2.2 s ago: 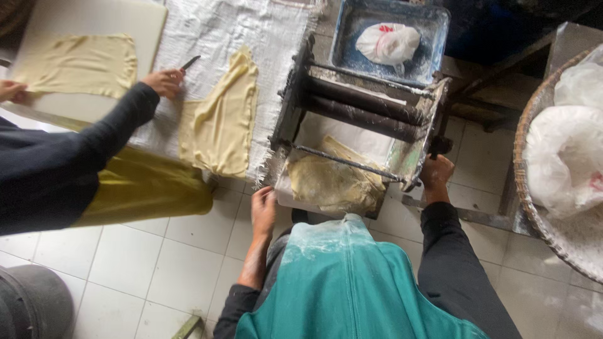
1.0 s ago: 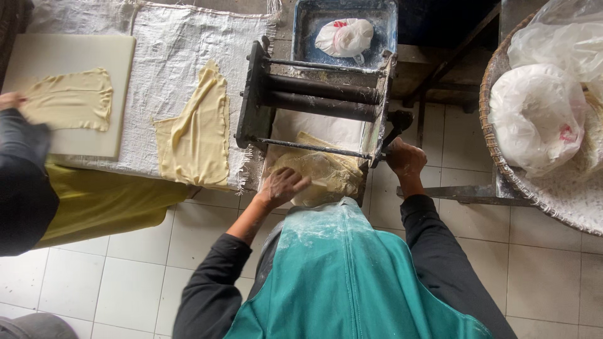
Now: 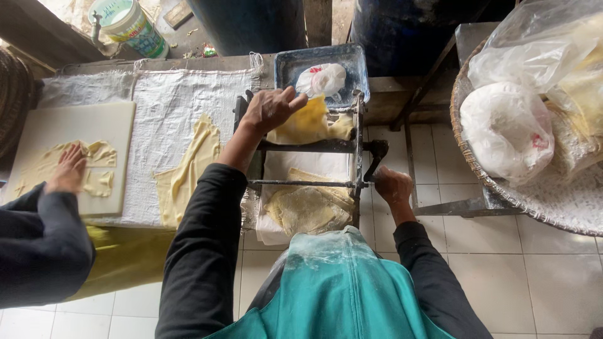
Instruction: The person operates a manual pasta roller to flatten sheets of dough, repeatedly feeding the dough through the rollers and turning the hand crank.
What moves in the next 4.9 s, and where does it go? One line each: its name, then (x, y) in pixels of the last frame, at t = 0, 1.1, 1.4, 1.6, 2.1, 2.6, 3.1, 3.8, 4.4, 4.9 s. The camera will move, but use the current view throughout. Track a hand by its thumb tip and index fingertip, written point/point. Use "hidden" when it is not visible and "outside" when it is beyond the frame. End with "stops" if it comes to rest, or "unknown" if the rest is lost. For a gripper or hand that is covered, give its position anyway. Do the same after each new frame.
metal hand crank of the pasta roller: (375, 158) (392, 166) (395, 135) (395, 134) (401, 135) (401, 122) (400, 124) (389, 138) (389, 150) (389, 154)
yellow dough sheet: (303, 122) (305, 119) (309, 120) (314, 125) (306, 128) (301, 131) (300, 136) (297, 142) (301, 141) (300, 137)
left hand: (291, 99)/(301, 95) (304, 93)/(299, 88) (309, 96)/(303, 86) (317, 100)/(311, 93) (265, 168)/(278, 169) (278, 142)/(289, 135) (290, 147)/(300, 137) (290, 155)/(301, 147) (326, 156)/(343, 151) (292, 156)/(300, 147)
right hand: (381, 173)/(384, 177) (425, 156)/(432, 163) (426, 103)/(437, 122) (427, 100)/(438, 115) (425, 99)/(440, 114) (418, 97)/(433, 94) (411, 91)/(427, 91) (394, 110)/(405, 109) (396, 135)/(397, 133) (396, 141)/(392, 140)

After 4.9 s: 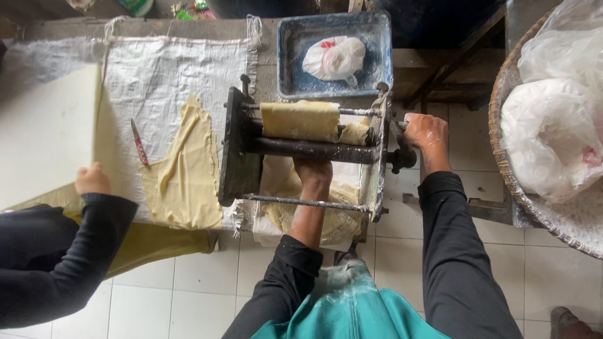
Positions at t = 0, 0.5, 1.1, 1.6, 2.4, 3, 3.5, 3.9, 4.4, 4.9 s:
metal hand crank of the pasta roller: (400, 141) (395, 172) (429, 170) (408, 156) (427, 113) (434, 181) (412, 156) (444, 144) (410, 154) (408, 152)
yellow dough sheet: (301, 122) (304, 121) (310, 136) (305, 157) (304, 182) (291, 193) (281, 202) (281, 206) (189, 322) (80, 209)
left hand: (291, 144)/(301, 134) (281, 162)/(288, 156) (286, 176)/(296, 174) (279, 192)/(287, 192) (267, 221)/(274, 213) (255, 237)/(263, 231) (250, 247)/(259, 244) (249, 248)/(255, 245) (152, 328)/(154, 308) outside
right hand: (410, 127)/(405, 125) (385, 193)/(395, 194) (473, 143)/(493, 158) (400, 162)/(402, 157) (440, 91)/(455, 84) (475, 206)/(476, 192) (402, 164)/(399, 162) (486, 145)/(495, 148) (385, 138)/(394, 139) (401, 165)/(403, 161)

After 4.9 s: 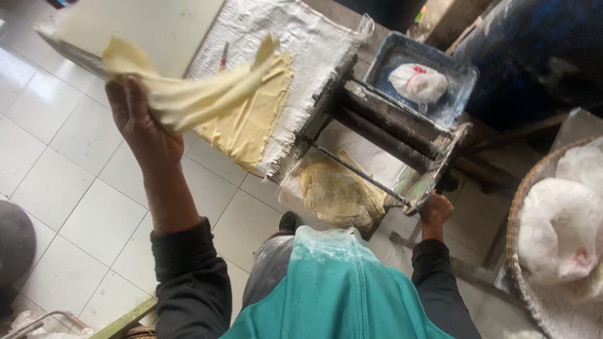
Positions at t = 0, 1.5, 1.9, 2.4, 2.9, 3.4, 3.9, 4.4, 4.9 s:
metal hand crank of the pasta roller: (439, 188) (436, 185) (434, 186) (458, 210) (506, 177) (492, 156) (442, 202) (478, 170) (481, 222)
yellow dough sheet: (193, 96) (263, 88) stops
yellow dough sheet: (337, 191) (401, 126) (404, 117) (408, 118) (396, 118) (384, 123) (394, 121) (374, 154) (364, 159)
left hand: (135, 88)/(138, 82) (421, 111)/(423, 109) (422, 99)/(427, 96) (434, 101)/(445, 92) (358, 156)/(375, 160) (359, 128)/(371, 125) (348, 131)/(362, 127) (337, 163)/(356, 163) (330, 178)/(334, 179)
right hand: (429, 196)/(431, 194) (429, 201)/(429, 202) (426, 203)/(428, 208) (486, 225)/(489, 236) (562, 165)/(568, 185) (541, 125)/(546, 144) (432, 229)/(435, 228) (509, 143)/(517, 153) (510, 260)/(512, 247)

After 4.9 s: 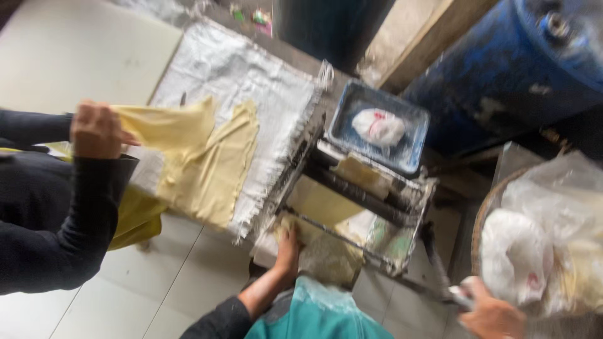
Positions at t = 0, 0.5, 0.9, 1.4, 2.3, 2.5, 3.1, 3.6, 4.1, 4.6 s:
metal hand crank of the pasta roller: (436, 262) (415, 234) (452, 248) (410, 226) (412, 227) (381, 265) (371, 248) (376, 249) (386, 243) (388, 241)
yellow dough sheet: (325, 200) (308, 214) (307, 220) (298, 223) (293, 233) (290, 246) (225, 210) (209, 154) stops
wide yellow dough sheet: (330, 259) (330, 259) (330, 259) (330, 259) (330, 259) (330, 259) (330, 259) (330, 259) (330, 259) (315, 262)
left hand: (293, 222)/(296, 221) (274, 234)/(274, 231) (265, 241)/(269, 243) (256, 258)/(260, 259) (259, 274)/(266, 269) (262, 293)/(270, 281) (178, 207)/(184, 184) (211, 258)/(202, 254) (316, 240)/(324, 233) (309, 248)/(311, 254)
right hand: (464, 299)/(464, 286) (390, 230)/(399, 231) (480, 249)/(487, 261) (388, 245)/(394, 238) (404, 210)/(410, 209) (375, 262)/(380, 258) (378, 252)/(383, 255) (378, 251)/(380, 252) (380, 254)/(384, 257) (379, 261)/(384, 267)

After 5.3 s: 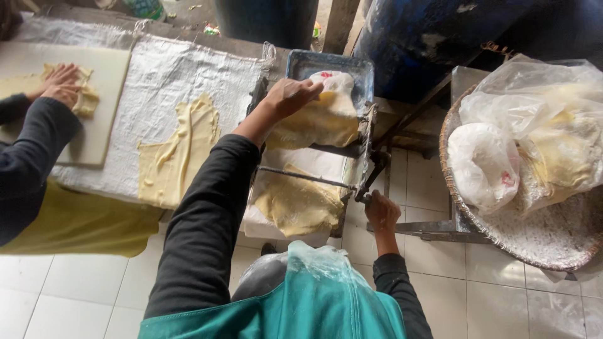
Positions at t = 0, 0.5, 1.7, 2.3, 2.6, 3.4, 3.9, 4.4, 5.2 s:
metal hand crank of the pasta roller: (371, 177) (373, 178) (406, 114) (393, 112) (395, 118) (384, 140) (382, 154) (378, 173) (385, 179)
wide yellow dough sheet: (316, 122) (325, 110) (332, 101) (315, 108) (316, 111) (316, 107) (315, 107) (317, 107) (324, 117)
left hand: (318, 96)/(317, 90) (336, 91)/(332, 80) (339, 80)/(335, 71) (294, 180)/(307, 188) (297, 131)/(320, 123) (300, 127)/(310, 119) (278, 116)/(289, 105) (313, 123)/(317, 116) (336, 142)/(328, 131)
right hand: (370, 195)/(375, 200) (372, 197)/(375, 201) (420, 91)/(442, 100) (406, 86)/(414, 86) (407, 97)/(415, 95) (388, 124)/(394, 123) (376, 153)/(379, 155) (371, 197)/(377, 197) (367, 202)/(378, 208)

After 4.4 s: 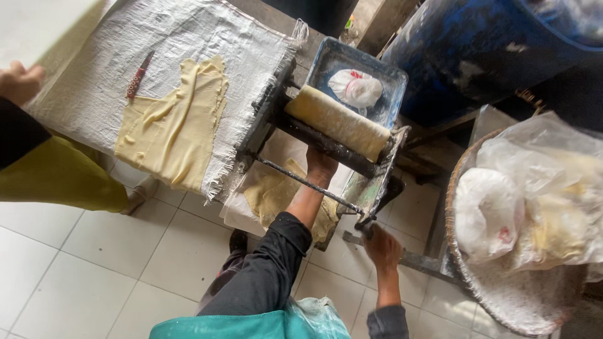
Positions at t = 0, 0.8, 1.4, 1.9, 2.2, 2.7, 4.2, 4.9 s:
metal hand crank of the pasta roller: (380, 205) (385, 213) (406, 229) (416, 163) (394, 197) (438, 189) (400, 189) (442, 178)
wide yellow dough sheet: (337, 123) (341, 134) (346, 133) (329, 149) (325, 141) (326, 154) (301, 170) (296, 179)
left hand: (327, 137)/(332, 129) (345, 162)/(339, 147) (306, 150)/(312, 146) (300, 185)/(287, 168) (299, 178)/(290, 168) (293, 188)/(299, 192) (268, 220)/(264, 207) (269, 216)/(267, 203)
right hand: (365, 229)/(371, 230) (360, 232)/(369, 240) (417, 254)/(428, 260) (429, 141)/(443, 139) (379, 213)/(383, 211) (463, 180)/(485, 185) (389, 183)/(391, 181) (473, 152)/(491, 167)

